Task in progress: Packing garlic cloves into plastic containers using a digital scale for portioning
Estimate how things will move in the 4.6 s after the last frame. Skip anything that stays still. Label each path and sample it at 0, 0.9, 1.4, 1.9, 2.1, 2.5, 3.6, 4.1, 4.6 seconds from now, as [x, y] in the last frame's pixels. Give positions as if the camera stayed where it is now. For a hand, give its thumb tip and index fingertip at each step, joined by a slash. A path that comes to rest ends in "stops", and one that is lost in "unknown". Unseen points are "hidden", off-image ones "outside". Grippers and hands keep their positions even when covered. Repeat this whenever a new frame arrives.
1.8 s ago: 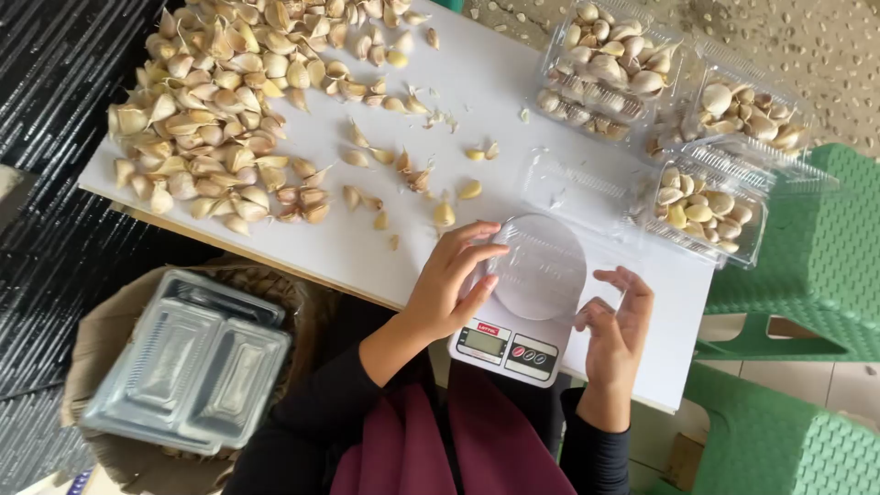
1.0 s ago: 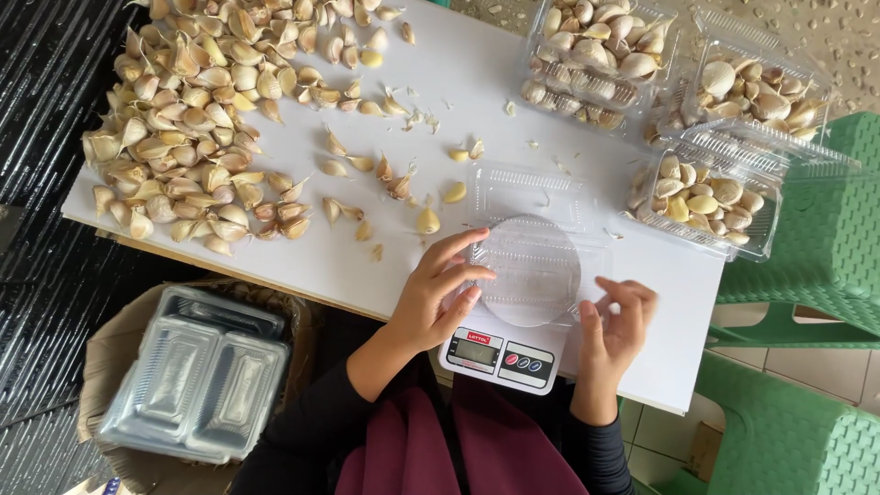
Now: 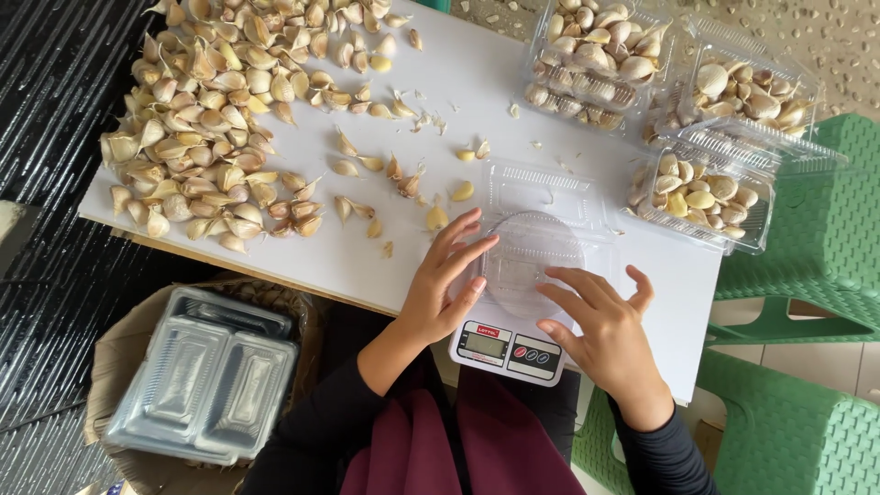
clear plastic clamshell container: [546, 249] [534, 269] [524, 274] [516, 272] [517, 272] [532, 235] [512, 251] [524, 248] [533, 254]
handful of garlic cloves: [357, 180] [357, 180] [357, 180] [348, 190] [355, 186] [364, 181] [352, 106] [359, 111] [380, 106]
left hand: [481, 278]/[496, 240] [478, 266]/[476, 248] [475, 273]/[477, 256] [474, 273]/[476, 259] [473, 274]/[475, 261] stops
right hand: [534, 322]/[543, 291] [427, 208]/[389, 174] [413, 195]/[396, 170] [351, 246]/[319, 173] [343, 218]/[327, 178] [351, 195]/[343, 186] [326, 146]/[315, 87] [337, 129]/[346, 119] [368, 121]/[369, 112]

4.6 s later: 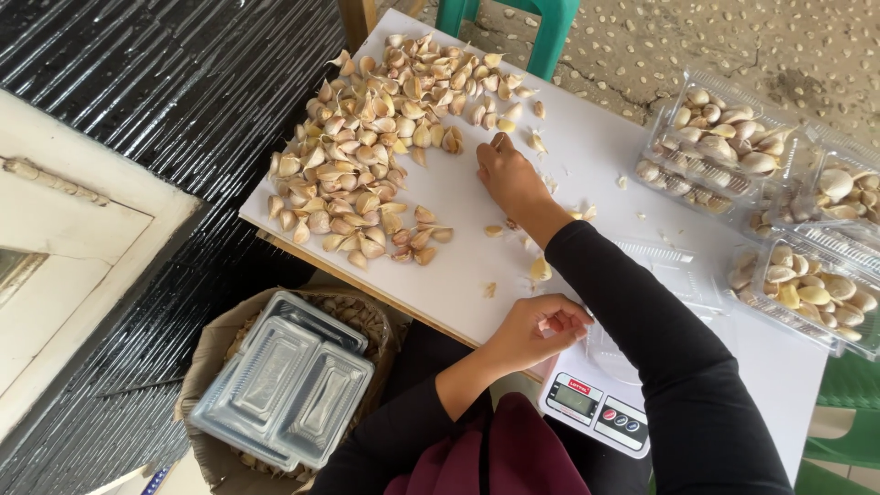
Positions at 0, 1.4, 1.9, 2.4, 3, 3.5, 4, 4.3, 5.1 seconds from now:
clear plastic clamshell container: [649, 319] [663, 322] [666, 323] [665, 322] [669, 326] [671, 329] [668, 325] stops
handful of garlic cloves: [498, 161] [662, 336] [647, 338] [651, 338] [609, 351] [622, 339] [616, 335] [619, 336] [621, 344]
left hand: [584, 333]/[589, 321] [587, 338]/[593, 319] [590, 342]/[596, 294] stops
right hand: [484, 172]/[488, 165] [645, 349]/[633, 329] [649, 347]/[639, 333] [652, 337]/[647, 324] [616, 367]/[611, 343] [623, 345]/[629, 327] [640, 360]/[638, 344] [651, 366]/[650, 350] [642, 363]/[638, 360]

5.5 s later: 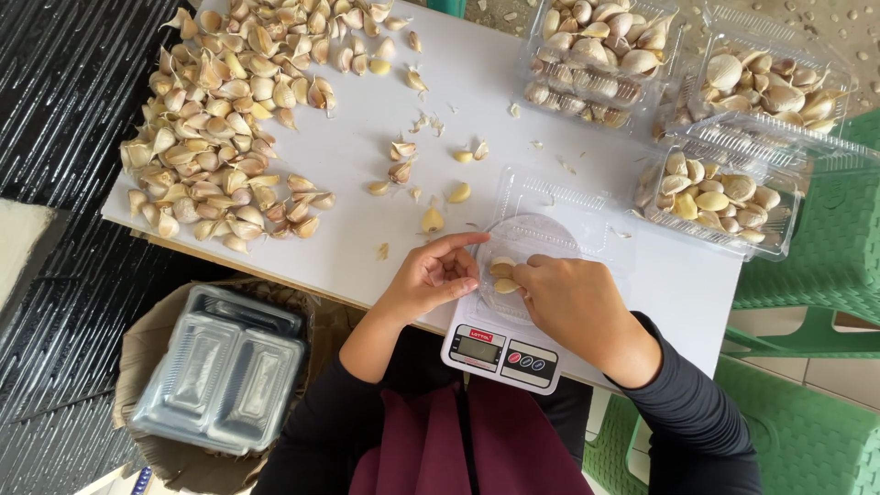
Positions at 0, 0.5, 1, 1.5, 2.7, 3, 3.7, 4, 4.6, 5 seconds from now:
handful of garlic cloves: [514, 278] [509, 276] [530, 269] [520, 271] [513, 284] [510, 289] stops
right hand: [527, 284]/[525, 286] [515, 288]/[526, 286] [517, 268]/[520, 278] [515, 278]/[511, 277] [521, 289]/[507, 293] [517, 310]/[490, 304] [518, 314]/[497, 312] [532, 306]/[518, 296] [526, 296]/[524, 283] [527, 296]/[525, 285]

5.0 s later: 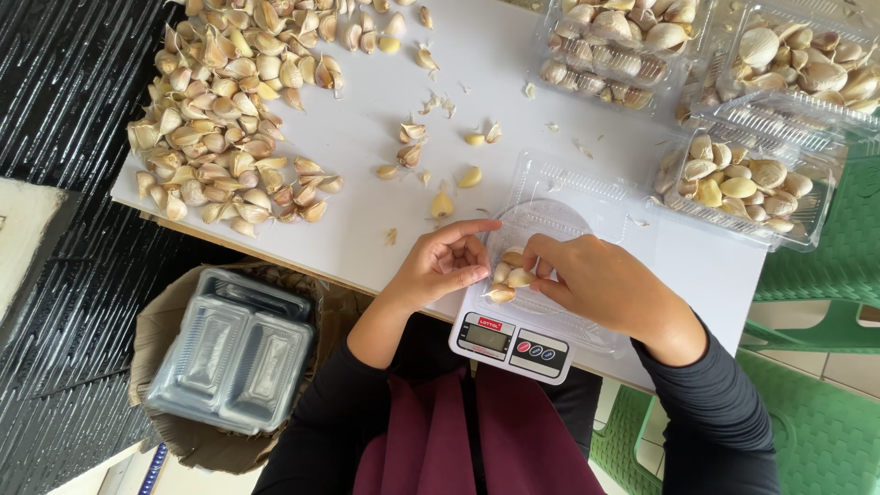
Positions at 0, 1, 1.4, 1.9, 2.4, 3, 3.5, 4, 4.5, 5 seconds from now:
right hand: [538, 285]/[536, 273] [570, 301]/[519, 292] [552, 281]/[514, 270] [554, 274]/[537, 268] [542, 286]/[530, 280] [557, 301]/[546, 281] [552, 311]/[546, 293] [540, 308]/[538, 294] [549, 302]/[547, 299] [537, 286]/[539, 281]

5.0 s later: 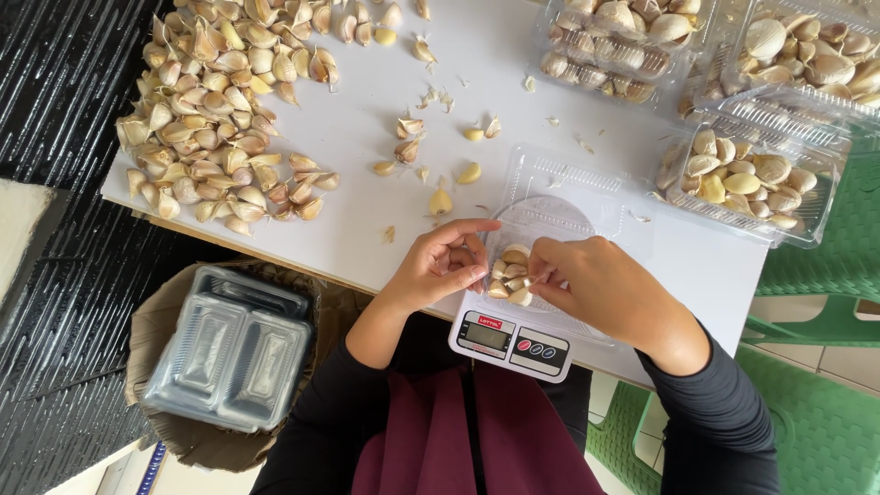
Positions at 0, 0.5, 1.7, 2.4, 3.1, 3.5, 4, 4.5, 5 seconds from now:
clear plastic clamshell container: [564, 247] [542, 255] [388, 301] [306, 249] stops
small bunch of garlic cloves: [408, 139] [408, 139] [394, 134] [327, 117] [320, 121] [320, 121] [312, 119] [339, 135] [357, 134]
left hand: [485, 273]/[496, 228] [482, 269]/[495, 222] [412, 153]/[416, 134] [349, 105]/[344, 99] [308, 92]/[339, 101] [306, 92]/[339, 102] [292, 91]/[332, 99] [322, 88]/[357, 117] [348, 100]/[350, 131]
right hand: [539, 286]/[541, 280] [531, 292]/[519, 268] [490, 239]/[484, 221] [410, 157]/[394, 130] [418, 145]/[412, 138] [398, 123]/[395, 130] [386, 178]/[385, 158] [360, 140]/[351, 119] [368, 138]/[355, 115]

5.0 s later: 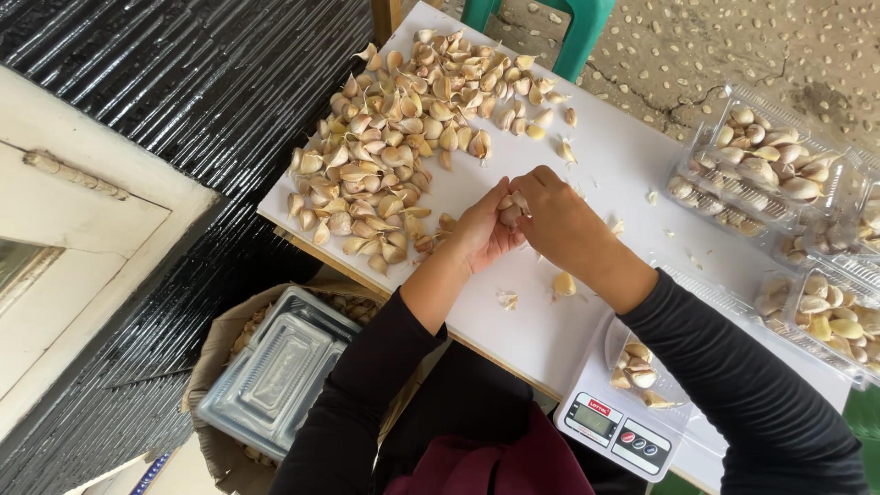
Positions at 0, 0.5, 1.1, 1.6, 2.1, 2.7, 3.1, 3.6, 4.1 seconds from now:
small bunch of garlic cloves: [510, 212] [535, 219] [546, 221] [544, 221] [540, 232] [615, 294] [682, 357] [706, 365] [693, 355]
handful of pinkish garlic cloves: [430, 238] [426, 233] [434, 221] [437, 213] [540, 155] [737, 305] [753, 332] [753, 339] [755, 343]
left hand: [504, 181]/[499, 206] [518, 191]/[513, 200] [514, 218]/[518, 224] [531, 215]/[539, 221] [558, 213]/[552, 221] [636, 313]/[633, 292] [692, 385]/[705, 366] [701, 369]/[702, 371] [687, 350]/[698, 358]
right hand: [524, 218]/[519, 197] [431, 257]/[403, 223] [442, 241]/[429, 221] [444, 228]/[430, 211] [522, 168]/[525, 146] [740, 320]/[741, 295] [769, 351]/[774, 326] [771, 354]/[781, 332] [775, 358]/[785, 340]

